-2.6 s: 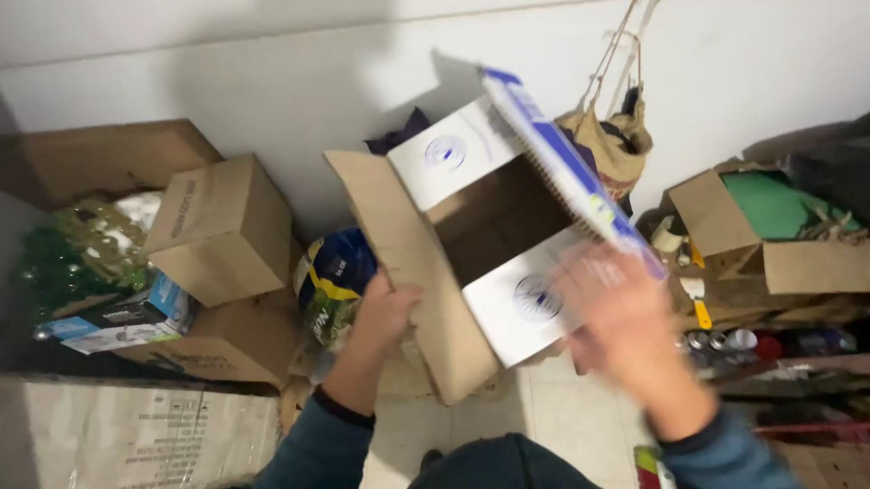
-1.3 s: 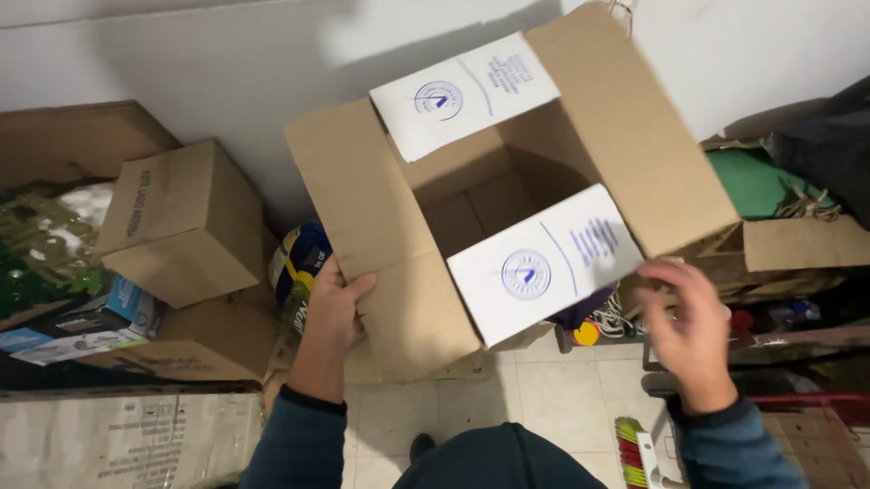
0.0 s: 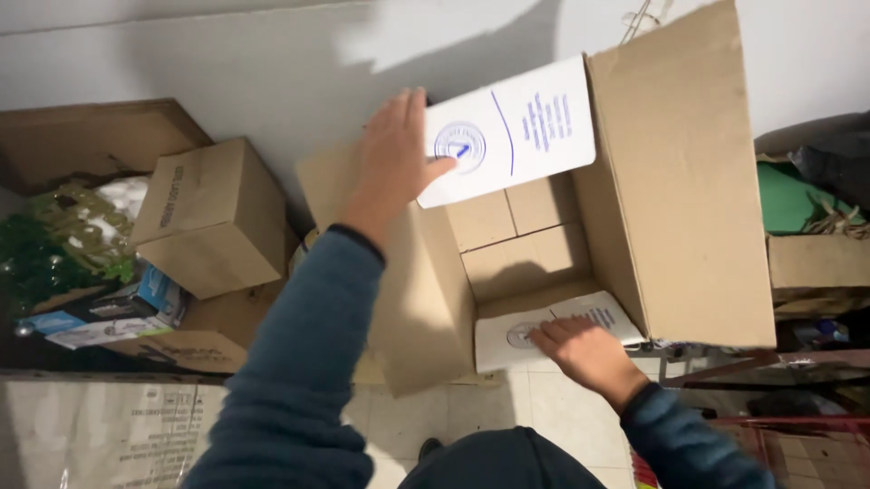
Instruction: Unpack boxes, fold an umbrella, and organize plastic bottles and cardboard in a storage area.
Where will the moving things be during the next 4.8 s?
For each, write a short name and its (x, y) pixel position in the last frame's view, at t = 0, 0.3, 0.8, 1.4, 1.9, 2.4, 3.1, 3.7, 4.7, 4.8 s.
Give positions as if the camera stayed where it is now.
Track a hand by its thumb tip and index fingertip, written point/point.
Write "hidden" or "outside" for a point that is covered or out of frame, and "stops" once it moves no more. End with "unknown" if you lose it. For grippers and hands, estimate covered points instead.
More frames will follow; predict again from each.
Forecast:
white, blue and green Universal box: (530, 224) (544, 235) (507, 247) (472, 251) (491, 217) (499, 205) (729, 286) (718, 440) (601, 442) (601, 442)
left hand: (452, 159)/(420, 94) (457, 132)/(453, 129) (446, 123)/(449, 125) (294, 285)/(304, 278) (491, 294)/(471, 255) (502, 314)/(485, 282) (621, 338)/(628, 266) (620, 447)/(638, 405) (499, 419)/(482, 375) (474, 408)/(459, 364)
right hand: (554, 348)/(537, 332) (560, 373)/(547, 346) (631, 365)/(633, 289) (577, 289)/(592, 241) (609, 270)/(594, 258) (601, 288)/(639, 253) (724, 419)/(745, 402) outside (623, 436)/(630, 403) (592, 417)/(598, 383)

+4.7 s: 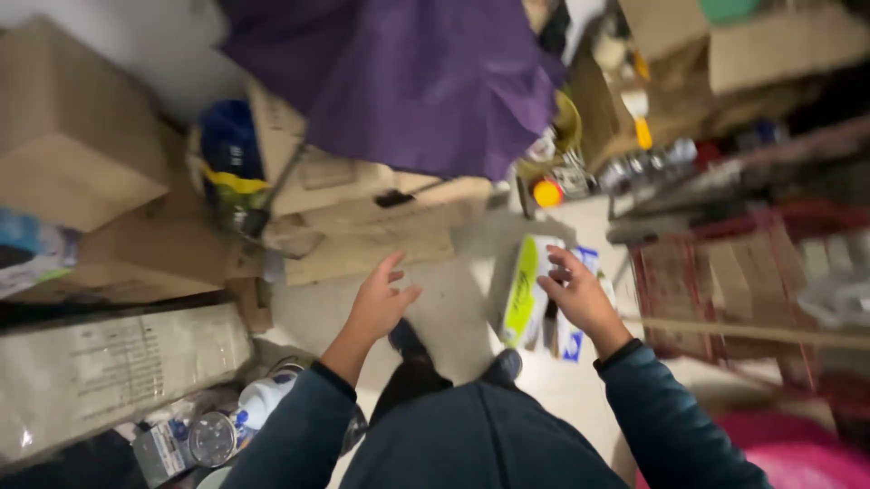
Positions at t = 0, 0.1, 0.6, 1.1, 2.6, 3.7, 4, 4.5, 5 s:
purple and black umbrella: (401, 75) (401, 75) (401, 75) (381, 56) (557, 89) (404, 141) (449, 126) (445, 97) (435, 150)
left hand: (419, 290)/(400, 254) (390, 285)/(370, 247) (307, 220)/(277, 187) (245, 174)/(242, 183) outside (188, 62)/(233, 54) (258, 132)/(277, 133) (375, 40)/outside (360, 110)/(344, 75)
right hand: (542, 282)/(548, 251) (509, 270)/(514, 238) (417, 219)/(423, 188) (452, 150)/(465, 123) (651, 68)/(637, 56) (567, 44)/(565, 44) (577, 5)/(575, 13) outside/(498, 7) (331, 47)/outside

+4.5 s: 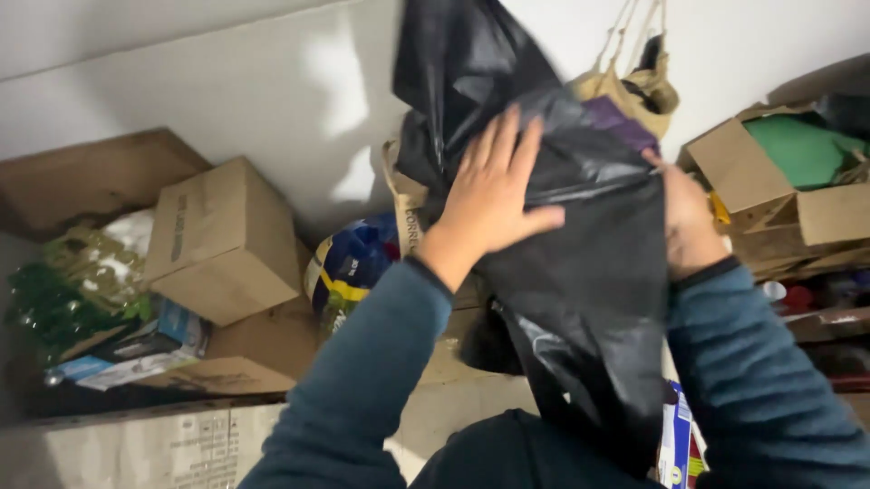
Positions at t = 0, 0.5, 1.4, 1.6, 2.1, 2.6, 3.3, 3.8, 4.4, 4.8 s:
purple and black umbrella: (564, 224) (549, 267) (521, 242) (537, 242) (532, 177) (523, 213) (694, 204) (644, 258) (562, 254) (604, 244)
left hand: (561, 205)/(550, 122) (507, 242)/(492, 210) (499, 235)/(472, 208) (497, 229)/(470, 209) (458, 190)/(432, 173) (540, 247)/(517, 214) (530, 247)/(499, 213) (564, 181)/(554, 169) (498, 212)/(489, 181) (468, 142)/(495, 119)
right hand: (658, 157)/(639, 166) (539, 217)/(529, 176) (541, 186)/(553, 151) (568, 179)/(594, 161) (556, 262)/(581, 226) (538, 273)/(533, 242) (759, 232)/(739, 206) (671, 219)/(652, 204) (589, 293)/(578, 285) (588, 256)/(584, 243)

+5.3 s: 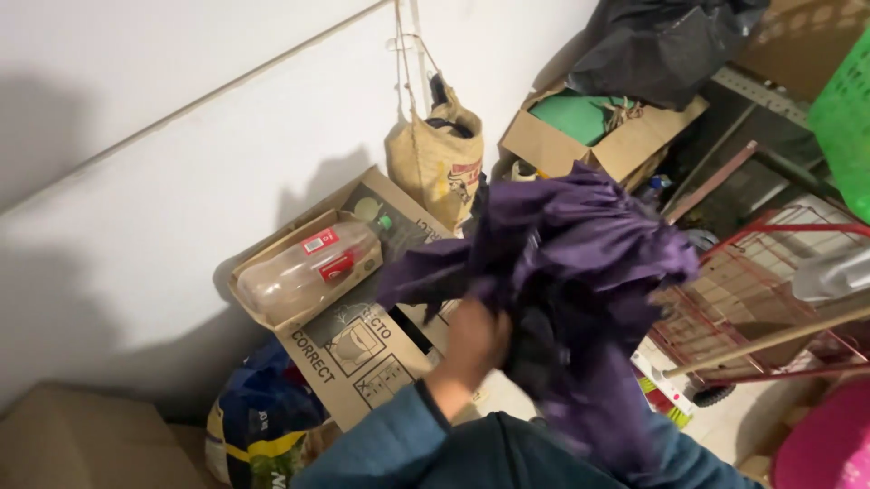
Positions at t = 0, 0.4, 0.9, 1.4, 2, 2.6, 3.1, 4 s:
purple and black umbrella: (571, 278) (586, 230) (589, 252) (564, 269) (612, 258) (600, 270) (594, 276) (559, 287)
left hand: (501, 315)/(492, 301) (584, 323)/(566, 266) (445, 269)/(439, 252) (547, 292)/(521, 248) (561, 319)/(559, 271) (478, 248)/(471, 221) (549, 297)/(539, 267) (528, 301)/(511, 256)
right hand: (569, 257)/(544, 242) (599, 262)/(567, 244) (588, 276)/(573, 250) (571, 291)/(556, 270) (564, 296)/(549, 278) (562, 291)/(544, 277) (573, 281)/(551, 272) (570, 294)/(561, 279)

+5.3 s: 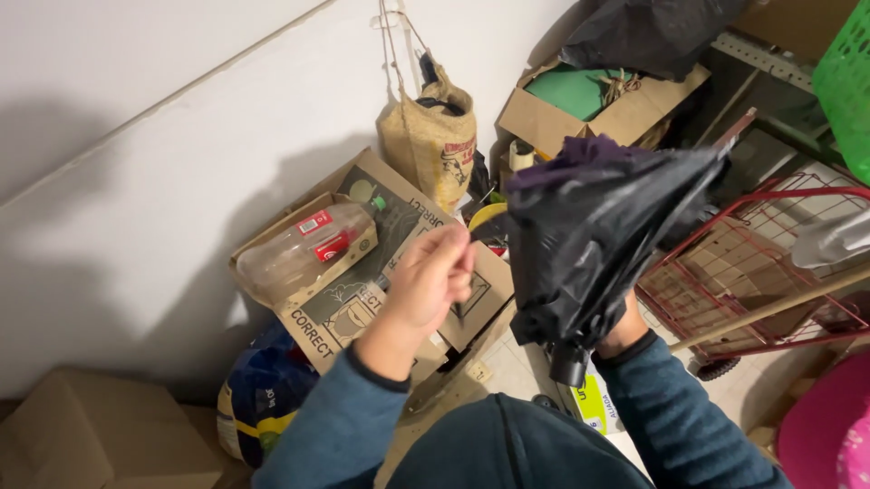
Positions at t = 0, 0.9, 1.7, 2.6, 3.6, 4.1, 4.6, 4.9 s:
purple and black umbrella: (591, 244) (553, 260) (614, 247) (512, 269) (476, 225) (495, 231) (493, 223) (511, 217)
left hand: (450, 264)/(461, 277) (529, 272)/(530, 253) (448, 234)/(447, 250) (517, 305)/(513, 298) (469, 258)/(468, 237) (487, 259)/(473, 241) (487, 262)/(494, 261) (474, 261)/(453, 274)
right hand: (577, 252)/(557, 231) (596, 275)/(562, 255) (588, 297)/(556, 285) (544, 309)/(516, 276) (487, 298)/(524, 250) (524, 293)/(510, 270) (501, 309)/(490, 292) (511, 293)/(496, 268)

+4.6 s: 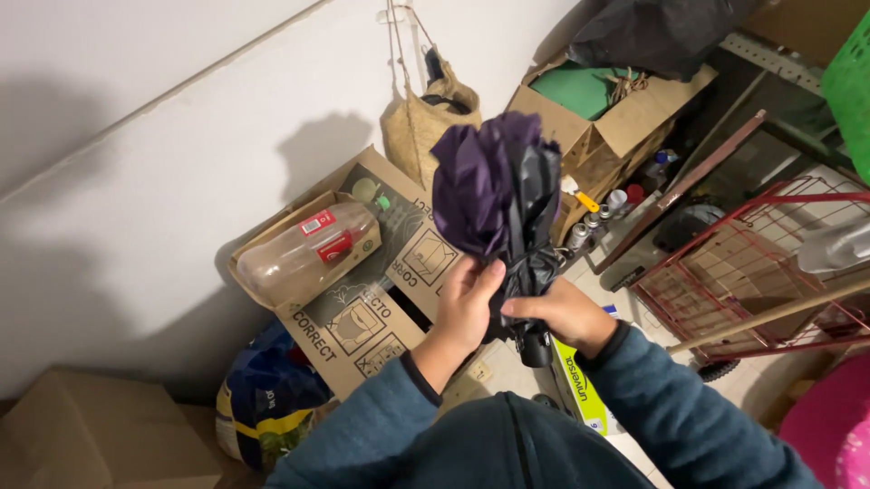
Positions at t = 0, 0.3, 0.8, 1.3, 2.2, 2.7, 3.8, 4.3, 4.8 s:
purple and black umbrella: (506, 224) (524, 219) (514, 227) (533, 197) (498, 208) (519, 186) (510, 190) (498, 255) (461, 222)
left hand: (498, 264)/(505, 262) (485, 262)/(463, 274) (450, 275)/(457, 275) (456, 284)/(450, 283) (539, 242)/(530, 244) (476, 265)/(498, 237) (623, 310)/(601, 301) (431, 249)/(431, 275) (512, 287)/(503, 291)
right hand: (510, 311)/(499, 293) (521, 296)/(506, 270) (550, 346)/(512, 290) (542, 271)/(578, 223) (533, 288)/(559, 208) (548, 278)/(585, 193) (549, 241)/(554, 205) (545, 363)/(517, 310) (532, 301)/(535, 235)

